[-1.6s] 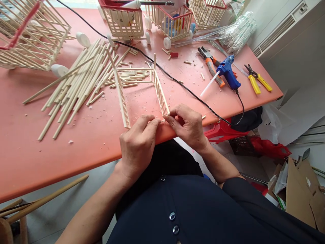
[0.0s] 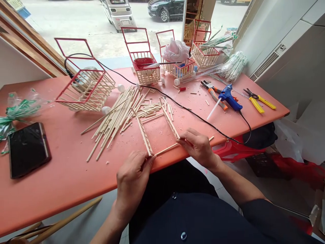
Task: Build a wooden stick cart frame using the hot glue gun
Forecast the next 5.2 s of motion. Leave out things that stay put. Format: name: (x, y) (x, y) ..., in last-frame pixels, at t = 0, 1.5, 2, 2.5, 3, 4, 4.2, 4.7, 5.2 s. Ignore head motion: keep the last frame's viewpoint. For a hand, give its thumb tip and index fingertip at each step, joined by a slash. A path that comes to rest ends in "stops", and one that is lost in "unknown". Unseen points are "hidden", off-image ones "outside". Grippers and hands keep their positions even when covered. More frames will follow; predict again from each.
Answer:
left hand: (152, 155)/(153, 158) (133, 148)/(133, 127) (128, 139)/(144, 122) (136, 139)/(146, 120) (145, 150)/(147, 126) (151, 152)/(147, 126) stops

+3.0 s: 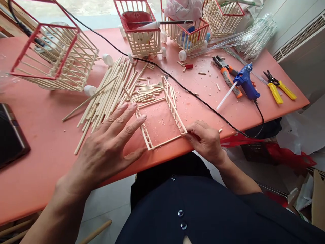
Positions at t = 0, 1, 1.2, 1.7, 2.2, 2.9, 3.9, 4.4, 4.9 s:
left hand: (145, 142)/(146, 115) (151, 145)/(147, 116) (151, 144)/(147, 116) (151, 144)/(146, 117) (150, 143)/(146, 117) (151, 143)/(147, 116) (148, 140)/(148, 117) stops

